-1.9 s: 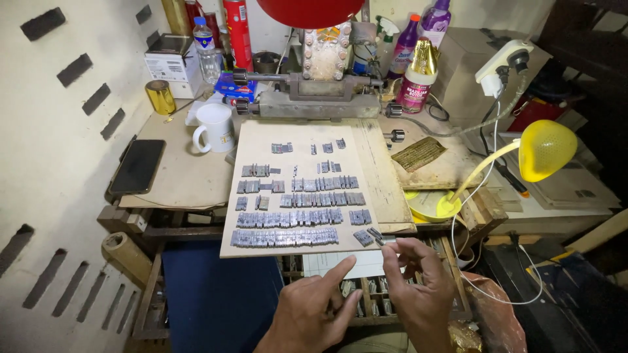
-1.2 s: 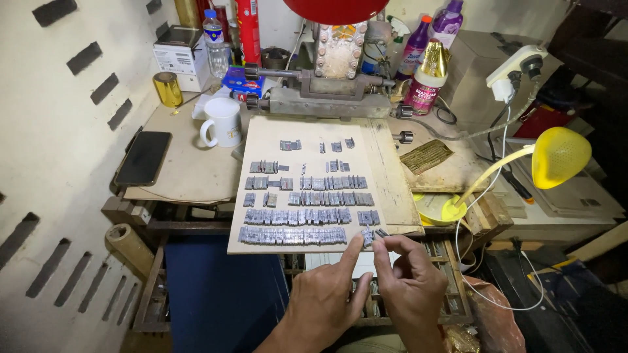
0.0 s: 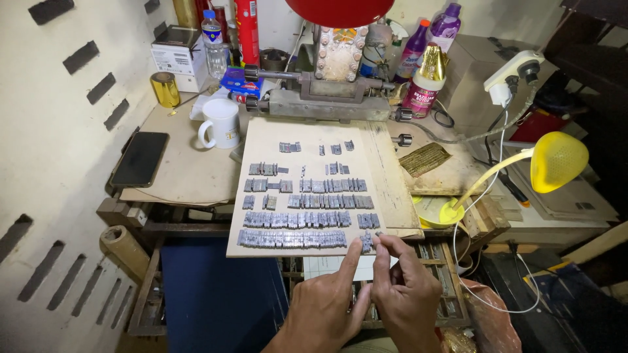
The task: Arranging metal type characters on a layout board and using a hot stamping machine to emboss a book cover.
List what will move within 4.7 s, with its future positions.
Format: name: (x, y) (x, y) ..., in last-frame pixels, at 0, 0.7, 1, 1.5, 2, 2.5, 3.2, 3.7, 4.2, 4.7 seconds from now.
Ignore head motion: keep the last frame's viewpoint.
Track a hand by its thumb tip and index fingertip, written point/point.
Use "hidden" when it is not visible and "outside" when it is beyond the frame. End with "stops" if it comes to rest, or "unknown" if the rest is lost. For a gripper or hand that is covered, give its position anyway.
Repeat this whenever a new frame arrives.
left hand: (371, 288)/(361, 238) (373, 291)/(358, 239) (373, 290)/(359, 239) (373, 290)/(364, 239) (374, 292)/(363, 238) (373, 295)/(360, 242) (378, 283)/(364, 234) (374, 287)/(361, 235) (378, 279)/(360, 226) (381, 276)/(361, 219)
right hand: (378, 252)/(379, 238) (387, 248)/(389, 234) (379, 253)/(374, 237) (372, 260)/(369, 234) (366, 255)/(363, 242) (391, 269)/(389, 238) (384, 250)/(383, 234) (388, 251)/(385, 235) (396, 233)/(392, 216) (383, 232)/(376, 204)

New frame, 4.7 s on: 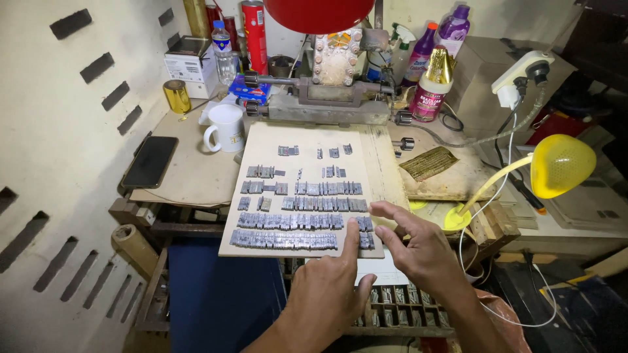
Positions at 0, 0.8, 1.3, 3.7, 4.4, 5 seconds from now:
left hand: (373, 278)/(354, 220) (372, 277)/(355, 224) (327, 345)/(326, 290) (203, 318)/(145, 320) stops
right hand: (376, 233)/(371, 205) (378, 239)/(380, 214) (412, 290)/(407, 277) (371, 342)/(369, 345) stops

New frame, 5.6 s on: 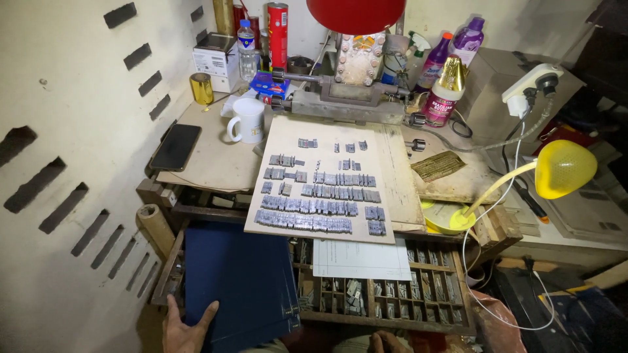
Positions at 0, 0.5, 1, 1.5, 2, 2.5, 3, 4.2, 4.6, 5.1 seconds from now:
left hand: (219, 296)/(165, 298) (219, 296)/(164, 297) (219, 298)/(164, 297) (220, 297)/(165, 298) (220, 297)/(165, 298) (217, 299)/(161, 299) (227, 211)/(220, 220) (296, 60)/(284, 89) (293, 68)/(285, 95) (275, 54)/(273, 65)
right hand: (373, 332)/(371, 335) (374, 331)/(372, 334) (374, 332)/(371, 337) (374, 332)/(371, 338) (374, 333)/(373, 335) (376, 332)/(373, 336) (427, 242)/(417, 246) (422, 80)/(415, 88) (413, 68)/(400, 90) (433, 80)/(409, 91)

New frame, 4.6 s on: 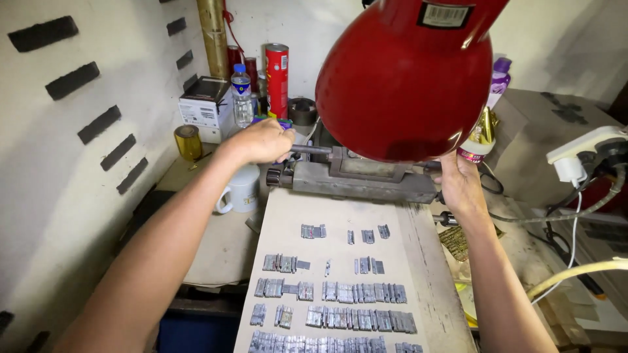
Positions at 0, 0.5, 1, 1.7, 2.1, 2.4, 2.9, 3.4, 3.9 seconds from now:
metal type holder with black knobs: (363, 182) (364, 181) (363, 183) (363, 184) (366, 189) (370, 188) (381, 169) (378, 181) (378, 181)
left hand: (294, 131)/(285, 162) (272, 120)/(270, 124) (259, 111)/(274, 124) (282, 143)/(286, 133) (280, 129)/(279, 150) (279, 157)/(282, 190) (270, 117)/(283, 151) (262, 252)/(265, 249) outside
right hand: (449, 138)/(427, 155) (470, 145)/(437, 153) (471, 145)/(441, 153) (433, 161)/(429, 161) (447, 149)/(438, 162) (470, 147)/(454, 155) (532, 110)/(491, 120) (469, 330)/(462, 312) outside/(431, 351)

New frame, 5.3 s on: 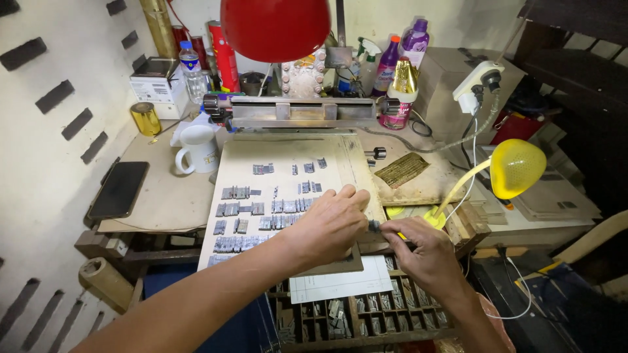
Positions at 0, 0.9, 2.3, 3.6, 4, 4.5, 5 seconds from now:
short block of metal type: (373, 226) (375, 226) hidden hidden hidden hidden (305, 115)
left hand: (350, 226)/(345, 236) (379, 244)/(376, 218) (383, 263)/(369, 273) (299, 120)/(298, 130) (305, 114)/(302, 123) (302, 116)/(303, 125) (289, 127)/(296, 115)
right hand: (390, 240)/(383, 228) (382, 244)/(380, 191) (386, 261)/(387, 235) (315, 122)/(314, 121) (317, 116)/(312, 115) (313, 114)/(306, 117) (337, 127)/(326, 115)

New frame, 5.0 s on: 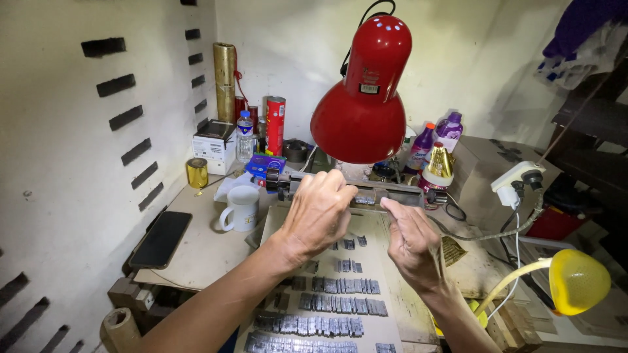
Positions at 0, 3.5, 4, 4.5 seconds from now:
right hand: (392, 215)/(382, 202) (471, 177)/(459, 174) (406, 216)/(405, 208) (410, 227)/(409, 214)

